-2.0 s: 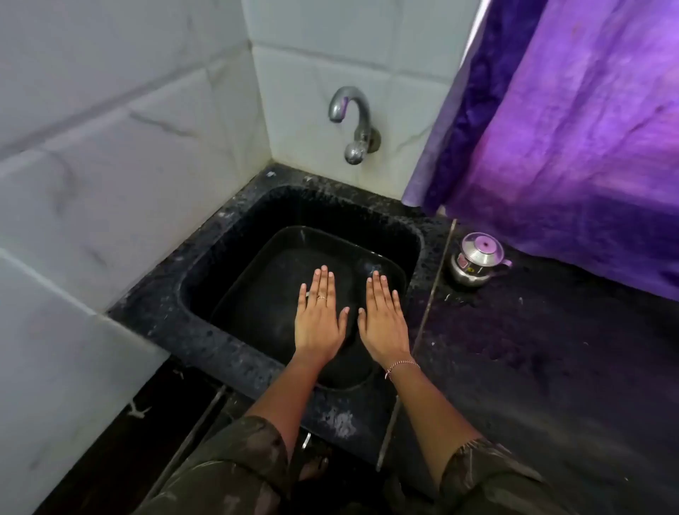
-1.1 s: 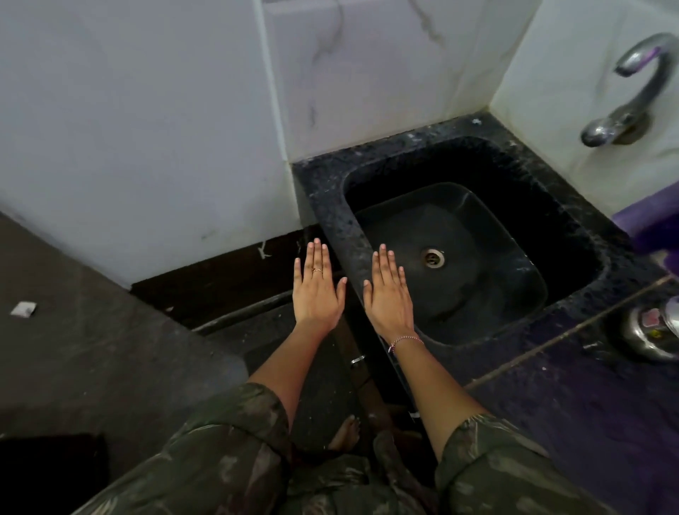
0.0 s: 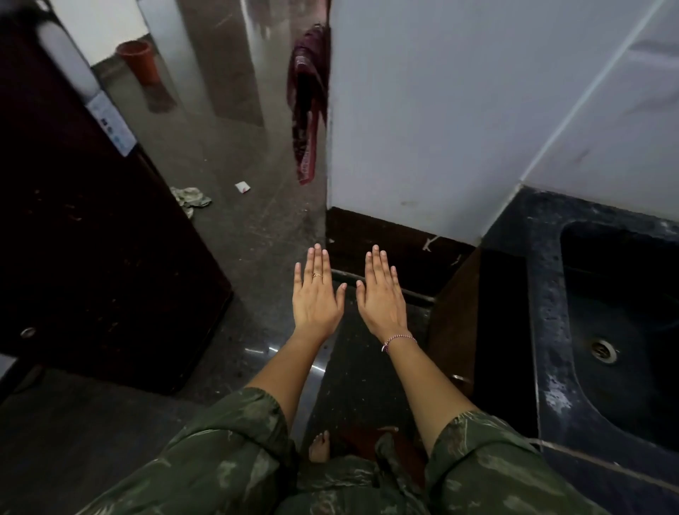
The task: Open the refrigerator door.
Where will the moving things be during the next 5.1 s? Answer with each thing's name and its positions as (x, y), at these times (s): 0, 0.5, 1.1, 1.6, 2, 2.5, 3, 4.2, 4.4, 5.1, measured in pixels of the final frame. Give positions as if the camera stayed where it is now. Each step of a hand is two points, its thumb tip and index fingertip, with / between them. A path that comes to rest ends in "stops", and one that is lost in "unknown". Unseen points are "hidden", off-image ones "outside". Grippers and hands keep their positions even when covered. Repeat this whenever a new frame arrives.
maroon refrigerator door: (95, 244) (95, 244) (95, 244) (95, 244) (95, 244) outside outside (83, 177) (104, 181) (150, 190)
left hand: (342, 280)/(319, 249) (258, 272)/(222, 252) (167, 282)/(115, 279) (68, 304)/outside outside outside outside (44, 211)/outside (70, 225)/outside (146, 176)/(47, 168)
right hand: (361, 279)/(372, 252) (274, 270)/(277, 240) (179, 274)/(166, 247) (92, 292)/(75, 262) outside outside outside (80, 214)/(69, 190) outside (38, 154)/(56, 157)

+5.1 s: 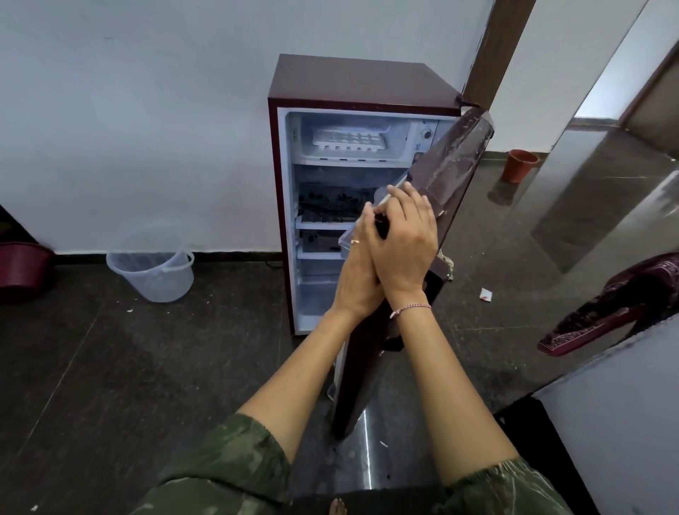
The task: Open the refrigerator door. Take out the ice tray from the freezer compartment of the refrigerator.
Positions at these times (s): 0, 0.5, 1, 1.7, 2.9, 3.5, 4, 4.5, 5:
maroon refrigerator door: (408, 255) (427, 259) (462, 274) (472, 270) (499, 271) stops
left hand: (409, 254)/(374, 211) (467, 275)/(444, 232) (565, 305)/(553, 260) (597, 312)/(603, 268) (367, 240)/(352, 216) (353, 217)/(340, 199) (352, 188)/(341, 171) (348, 144)/(333, 130) (328, 134)/(320, 136)
right hand: (376, 206)/(382, 211) (450, 233)/(450, 238) (574, 262)/(570, 248) (636, 267)/(626, 251) (380, 241)/(393, 221) (363, 220)/(373, 206) (364, 182)/(373, 173) (369, 153)/(377, 144) (381, 140)/(380, 146)

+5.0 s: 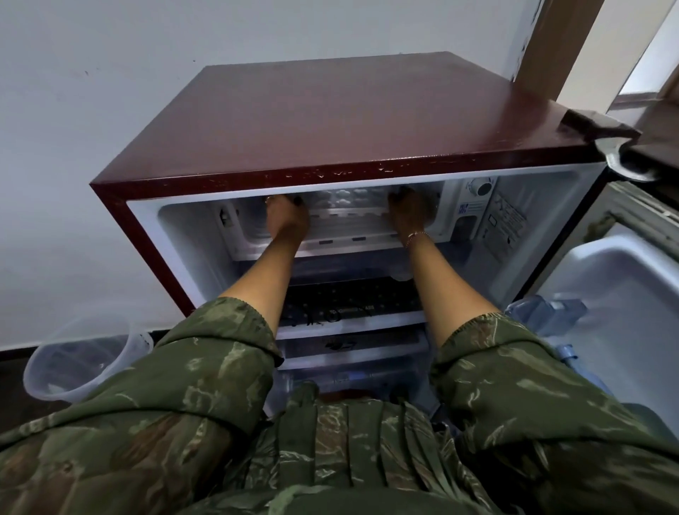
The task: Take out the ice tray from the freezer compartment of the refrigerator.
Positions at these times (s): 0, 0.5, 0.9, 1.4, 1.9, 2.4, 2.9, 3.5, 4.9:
white plastic ice tray: (346, 201) (336, 203) (341, 215) (353, 250) (344, 297) (339, 347) (318, 416) outside hidden
left hand: (294, 197)/(282, 199) (273, 208)/(270, 208) (275, 223)/(266, 227) (281, 253)/(286, 267) (269, 303)/(268, 303) (253, 341)/(262, 360) (220, 395)/(237, 407) outside unknown
right hand: (390, 195)/(389, 203) (395, 190)/(396, 200) (409, 204)/(408, 209) (434, 235)/(429, 239) (427, 289)/(420, 286) (420, 326)/(415, 337) (415, 394)/(405, 418) outside unknown

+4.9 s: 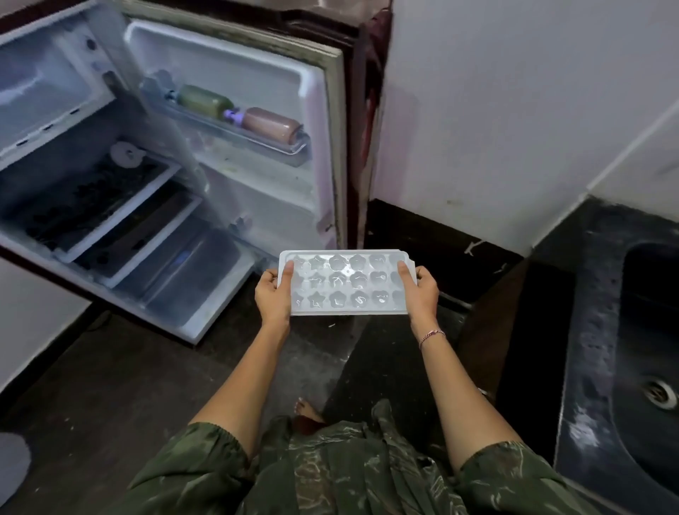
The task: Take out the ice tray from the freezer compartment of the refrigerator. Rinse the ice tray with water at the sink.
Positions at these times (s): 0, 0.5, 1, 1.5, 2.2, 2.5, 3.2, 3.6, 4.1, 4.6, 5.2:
white plastic ice tray: (346, 282) (439, 283) (534, 271) (594, 305) outside outside outside outside outside outside outside
left hand: (291, 259)/(290, 277) (397, 247)/(389, 258) (501, 218)/(487, 228) (575, 247)/(559, 253) outside/(666, 286) outside outside outside outside outside outside
right hand: (400, 263)/(402, 278) (506, 286)/(500, 303) (602, 301)/(590, 316) (669, 358)/(648, 374) outside outside outside outside outside outside outside

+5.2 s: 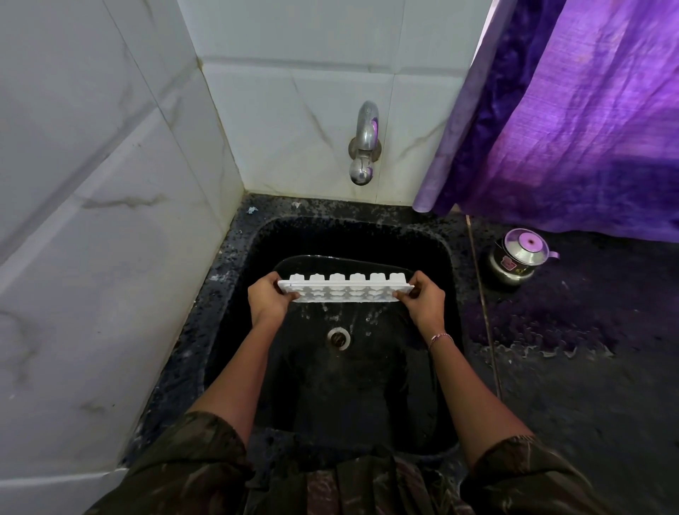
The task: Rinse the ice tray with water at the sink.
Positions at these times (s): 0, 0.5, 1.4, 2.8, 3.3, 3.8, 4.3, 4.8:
white plastic ice tray: (345, 288) (341, 287) (334, 276) (305, 266) (303, 262) (299, 260) (304, 240) (300, 244)
left hand: (297, 297)/(286, 292) (294, 290)/(280, 287) (271, 266)/(272, 271) (305, 260)/(295, 262) (305, 258)/(292, 257) (301, 256)/(290, 255) (307, 235)/(296, 238) (303, 241)/(292, 242)
right hand: (394, 296)/(411, 292) (389, 294)/(402, 287) (385, 273)/(389, 275) (345, 174)/(361, 171) (360, 202)/(371, 193) (372, 256)/(355, 245) (357, 236)/(364, 236) (345, 244)/(355, 247)

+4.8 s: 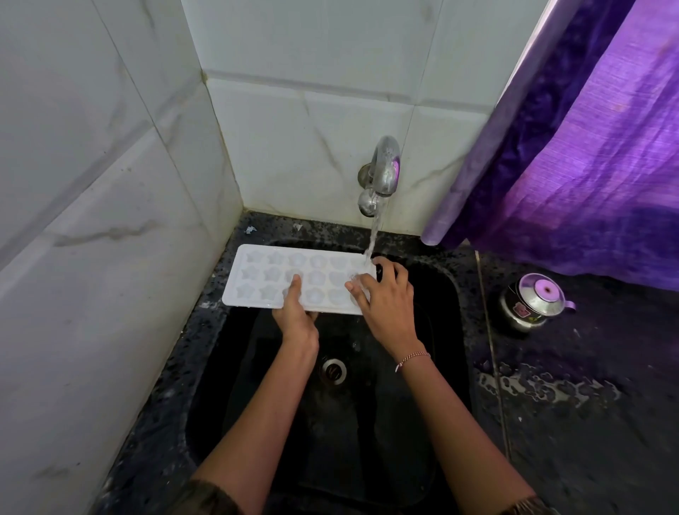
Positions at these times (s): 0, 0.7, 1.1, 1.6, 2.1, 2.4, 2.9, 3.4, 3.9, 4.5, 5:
white plastic ice tray: (301, 279) (308, 259) (304, 264) (290, 275) (305, 295) (316, 291) (323, 284) (324, 270) (326, 260) (331, 248) (319, 267)
left hand: (305, 276)/(292, 275) (312, 257)/(300, 258) (308, 262)/(294, 262) (301, 278)/(280, 275) (313, 295)/(295, 290) (320, 289)/(306, 285) (328, 283)/(317, 280) (327, 269)/(316, 267) (332, 258)/(322, 257) (336, 246)/(326, 245) (324, 266)/(306, 264)
right hand: (351, 284)/(360, 284) (367, 298)/(367, 281) (366, 304)/(363, 287) (361, 316)/(363, 304) (383, 304)/(376, 292) (382, 301)/(364, 280) (386, 297)/(367, 277) (350, 284)/(363, 278) (356, 283)/(368, 269) (366, 288)/(371, 273) (353, 314)/(358, 295)

